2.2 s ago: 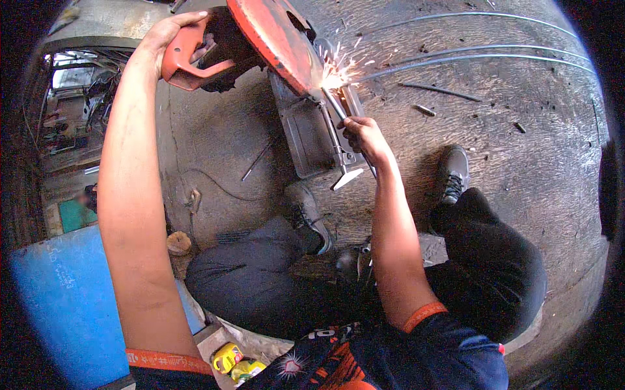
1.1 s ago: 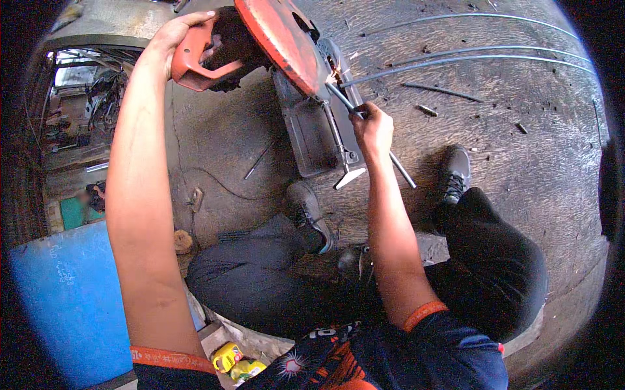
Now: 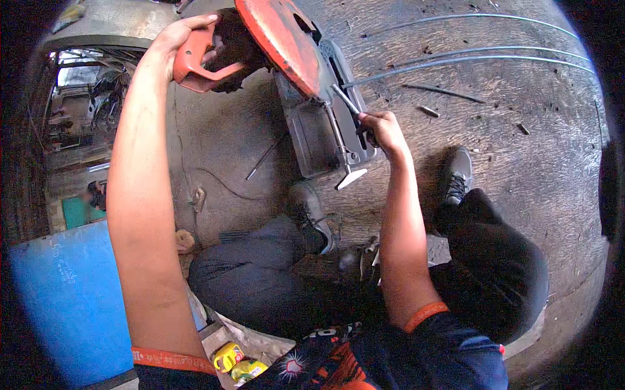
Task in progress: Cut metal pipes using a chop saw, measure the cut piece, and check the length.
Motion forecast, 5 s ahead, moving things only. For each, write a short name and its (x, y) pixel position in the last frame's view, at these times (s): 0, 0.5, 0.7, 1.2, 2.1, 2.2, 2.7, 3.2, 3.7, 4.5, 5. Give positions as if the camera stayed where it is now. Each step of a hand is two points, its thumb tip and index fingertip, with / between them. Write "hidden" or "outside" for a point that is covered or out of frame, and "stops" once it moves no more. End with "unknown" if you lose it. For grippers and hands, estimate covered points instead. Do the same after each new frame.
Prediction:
short metal pipe: (376, 132) (371, 134) (370, 136) (370, 137) (367, 135) (367, 131) (374, 134) (379, 137) (376, 139) (368, 135) (360, 136)
right hand: (359, 115)/(357, 125) (357, 119)/(358, 130) (355, 121)/(353, 129) (352, 121)/(352, 126) (352, 121)/(356, 119) (361, 120)/(359, 123) (359, 118)/(365, 113) (359, 120)/(363, 117) (358, 120)/(359, 123) (359, 120)/(356, 129) (349, 125)/(347, 125)

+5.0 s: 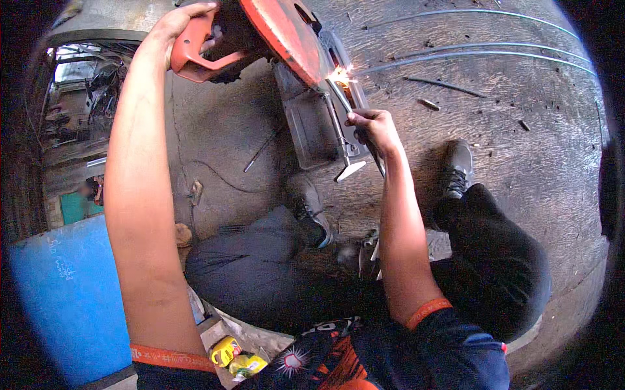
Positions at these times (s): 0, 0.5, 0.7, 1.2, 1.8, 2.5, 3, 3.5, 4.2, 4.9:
short metal pipe: (360, 128) (363, 124) (361, 126) (359, 126) (365, 126) (361, 127) (359, 126) (361, 124) (358, 126) (388, 40)
right hand: (349, 116)/(347, 116) (359, 111)/(353, 118) (358, 113)/(348, 119) (350, 115)/(346, 118) (353, 112)/(353, 112) (353, 115)/(347, 119) (348, 115)/(348, 114) (355, 113)/(352, 116) (351, 115)/(348, 120) (377, 49)/(386, 50)

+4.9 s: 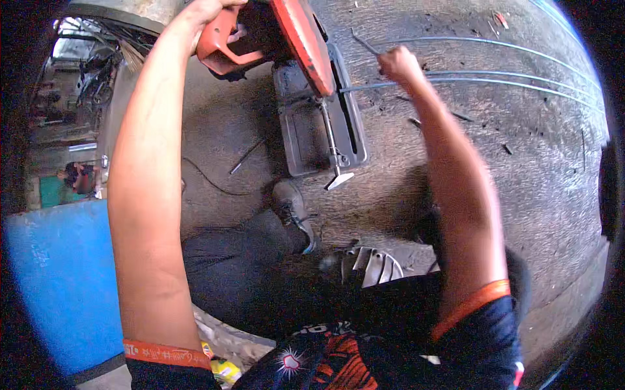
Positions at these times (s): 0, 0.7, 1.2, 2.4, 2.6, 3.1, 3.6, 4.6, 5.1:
short metal pipe: (391, 60) (394, 112) (384, 110) (389, 116) (385, 112) (383, 97) (386, 82) (388, 82) (386, 106)
orange chop saw: (296, 41) (293, 53) (290, 54) (291, 55) stops
left hand: (240, 1)/(238, 9) (231, 10)/(225, 21) (229, 3)/(221, 19) (231, 7)/(223, 19) (233, 1)/(235, 9) outside/(237, 7) outside/(240, 7) outside/(237, 8) (230, 8)/(231, 14)
right hand: (380, 68)/(387, 69) (387, 111)/(382, 117) (373, 106)/(371, 114) (376, 109)/(372, 117) (372, 106)/(369, 113) (377, 101)/(375, 101) (379, 86)/(374, 85) (377, 89)/(370, 84) (377, 101)/(369, 107)

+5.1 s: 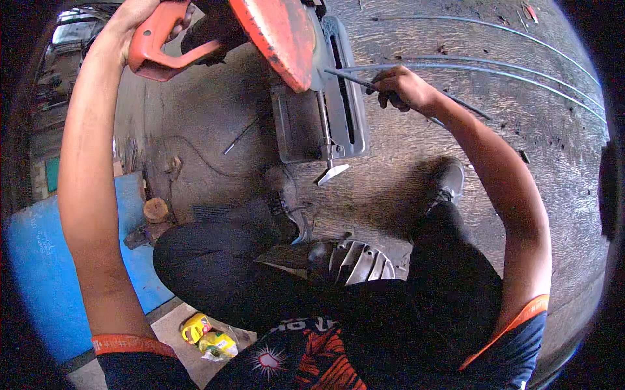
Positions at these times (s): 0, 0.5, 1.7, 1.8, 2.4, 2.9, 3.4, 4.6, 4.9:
short metal pipe: (391, 95) (390, 104) (403, 50) (403, 49) (400, 77) (400, 85) (388, 107) (394, 119) (383, 124)
right hand: (379, 88)/(370, 94) (366, 90)/(365, 101) (379, 60)/(374, 58) (377, 57)/(370, 55) (380, 79)/(382, 71) (379, 85)/(382, 76) (370, 97)/(369, 101) (371, 102)/(369, 105) (367, 106)/(361, 116)

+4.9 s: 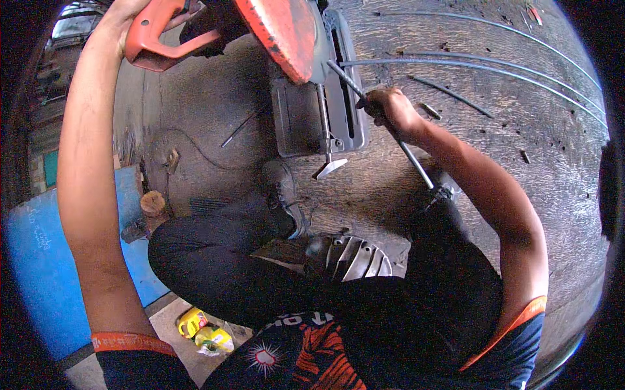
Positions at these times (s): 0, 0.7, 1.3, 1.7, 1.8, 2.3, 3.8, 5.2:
short metal pipe: (384, 118) (373, 122) (399, 78) (403, 62) (404, 60) (402, 59) (388, 102) (408, 103)
orange chop saw: (275, 34) (277, 36) (275, 34) (274, 35) (275, 35) (273, 35) (275, 29) (273, 20)
right hand: (368, 100)/(361, 110) (355, 99)/(352, 108) (379, 75)/(382, 70) (382, 63)/(380, 59) (381, 62)/(379, 58) (381, 64)/(382, 57) (368, 96)/(371, 94) (403, 98)/(399, 92)

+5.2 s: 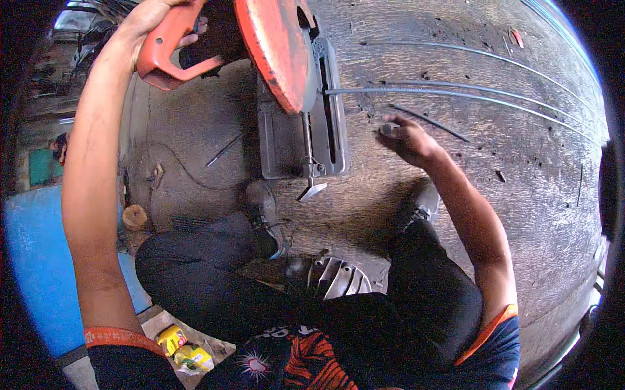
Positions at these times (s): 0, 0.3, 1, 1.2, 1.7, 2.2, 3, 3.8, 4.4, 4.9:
short metal pipe: (388, 131) (374, 116) (366, 143) (364, 146) (358, 146) (358, 144) (365, 148) (358, 152) (358, 149) (353, 153)
left hand: outside/(209, 1) outside/(205, 4) outside/(201, 6) outside/(200, 10) outside outside outside/(198, 10) outside/(204, 3) stops
right hand: (383, 126)/(379, 120) (360, 123)/(359, 124) (350, 123)/(344, 138) (347, 125)/(341, 140) (336, 127)/(332, 137) (333, 127)/(337, 137) (344, 123)/(336, 134) (339, 122)/(328, 134) (335, 129)/(338, 134) (335, 137)/(328, 141)

